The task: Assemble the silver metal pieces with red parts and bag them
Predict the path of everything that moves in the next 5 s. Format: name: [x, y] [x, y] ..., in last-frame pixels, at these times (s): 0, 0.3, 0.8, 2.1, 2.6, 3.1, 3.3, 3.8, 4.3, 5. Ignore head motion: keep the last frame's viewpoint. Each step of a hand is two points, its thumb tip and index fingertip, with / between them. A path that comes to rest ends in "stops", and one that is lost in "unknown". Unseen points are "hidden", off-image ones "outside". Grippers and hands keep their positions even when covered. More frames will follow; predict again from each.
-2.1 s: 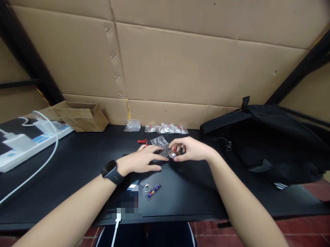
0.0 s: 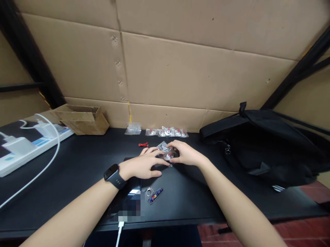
small clear plastic bag: [164, 149] [166, 150] [166, 152] [166, 145] [166, 151] [164, 153] [164, 150] [163, 149] [168, 133] [164, 132]
silver metal disc with red part: [169, 156] [167, 156] [166, 155] [166, 150] [165, 153] [163, 153] [163, 151] [163, 149] [170, 134] hidden
left hand: [160, 175]/[171, 166] [160, 174]/[170, 166] [159, 173]/[170, 166] [158, 148]/[156, 150] [157, 153]/[159, 152] [160, 159]/[160, 154] [158, 153]/[158, 153] [158, 150]/[157, 151] [138, 138]/[141, 137] [147, 149]/[151, 146]
right hand: [171, 161]/[167, 149] [169, 157]/[167, 144] [167, 151]/[168, 141] [172, 148]/[173, 150] [172, 151]/[173, 156] [169, 158]/[166, 152] [167, 152]/[167, 153] [168, 151]/[168, 152] [169, 134]/[169, 136] [164, 131]/[167, 129]

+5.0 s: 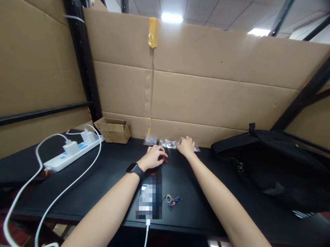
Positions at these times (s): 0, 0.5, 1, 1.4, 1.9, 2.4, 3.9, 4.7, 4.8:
small clear plastic bag: [178, 145] [187, 145] [187, 145] [187, 145] hidden hidden hidden hidden hidden
round silver metal disc: hidden [192, 159] [184, 155] [176, 156] [176, 155] [176, 156] [175, 156] [175, 156] [175, 160]
small red part: [165, 159] [166, 158] [174, 156] [173, 155] [173, 154] hidden [174, 158] [176, 157] [178, 159]
left hand: [163, 159]/[167, 157] [166, 156]/[165, 157] [174, 158]/[174, 157] [176, 156]/[175, 147] [177, 155]/[175, 147] unknown
right hand: [178, 143]/[180, 142] [193, 163]/[192, 157] [188, 161]/[187, 153] [180, 161]/[181, 152] [180, 162]/[181, 152] [179, 163]/[179, 153] [179, 164]/[178, 153] [179, 159]/[178, 160] [180, 159]/[180, 160]

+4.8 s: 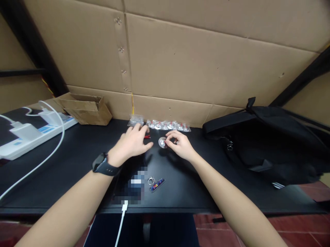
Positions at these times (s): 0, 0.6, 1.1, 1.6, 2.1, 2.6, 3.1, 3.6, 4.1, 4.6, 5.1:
round silver metal disc: [162, 142] [168, 142] [167, 144] [163, 147] stops
round silver metal disc: hidden hidden hidden hidden hidden hidden [179, 143] [179, 142] [179, 142] [179, 141] [172, 136]
small red part: [147, 137] [147, 137] [147, 137] [147, 137] [147, 137] [147, 137] [148, 137] [148, 137] [150, 138] [150, 136] [157, 137]
left hand: [152, 144]/[149, 135] [148, 162]/[143, 150] [148, 160]/[144, 150] [166, 149]/[163, 147] [148, 157]/[146, 147] [147, 162]/[146, 150] [146, 137]/[145, 134] [147, 137]/[147, 132] [148, 137]/[147, 139] [148, 135]/[148, 138] [159, 138]/[159, 138]
right hand: [166, 141]/[166, 142] [171, 140]/[171, 141] [171, 141]/[170, 142] [166, 145]/[166, 146] [167, 145]/[165, 143] [176, 140]/[175, 136] [180, 147]/[177, 139] [179, 145]/[177, 141] [180, 145]/[179, 140] [179, 145]/[178, 140] [174, 142]/[173, 134]

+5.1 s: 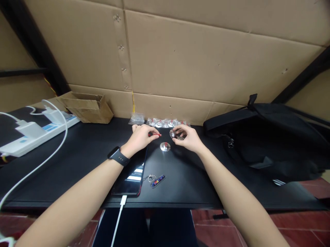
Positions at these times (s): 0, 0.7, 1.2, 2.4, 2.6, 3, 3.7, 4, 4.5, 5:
round silver metal disc: [173, 134] [165, 133] stops
right hand: [175, 140]/[173, 132] [165, 141]/[168, 132] [165, 143]/[167, 133] [165, 140]/[168, 133] [164, 141]/[168, 132] [164, 141]/[170, 132] [163, 143]/[168, 133] [165, 140]/[169, 134] [165, 143]/[166, 133] [167, 138]/[166, 134]

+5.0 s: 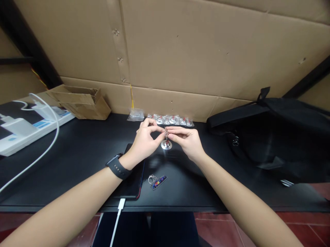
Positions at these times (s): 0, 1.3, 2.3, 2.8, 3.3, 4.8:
small red part: [165, 132] [168, 133] [165, 135] [172, 132] [169, 133] [170, 134]
left hand: [166, 133]/[165, 134] [165, 135]/[168, 130] [174, 143]/[171, 129] [174, 143]/[170, 128] [172, 141]/[169, 127] [169, 141]/[167, 127]
right hand: [169, 137]/[168, 132] [173, 133]/[171, 136] [173, 133]/[172, 138] [177, 130]/[176, 133] [171, 136]/[169, 126] [175, 133]/[175, 136]

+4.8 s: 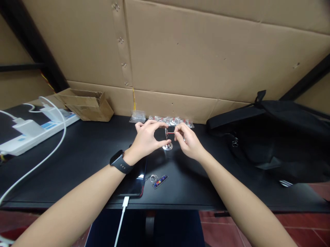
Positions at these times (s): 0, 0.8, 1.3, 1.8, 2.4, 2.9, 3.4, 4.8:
round silver metal disc: [167, 133] [169, 133] [169, 135] [168, 136] [165, 141] [163, 142] [164, 147] [167, 135]
small red part: [171, 133] [170, 131] [170, 131] [168, 138] [168, 141] [166, 141] [164, 143] [168, 134]
left hand: [170, 140]/[168, 127] [171, 140]/[169, 130] [169, 133]/[170, 132] [170, 138]/[169, 132] [171, 147]/[169, 138] [169, 151]/[167, 142] [167, 147]/[165, 146] [167, 134]/[165, 134]
right hand: [175, 132]/[175, 136] [175, 130]/[175, 132] [173, 132]/[173, 132] [171, 134]/[170, 135] [171, 138]/[169, 139] [170, 139]/[169, 140] [166, 144]/[166, 145] [169, 134]/[170, 133]

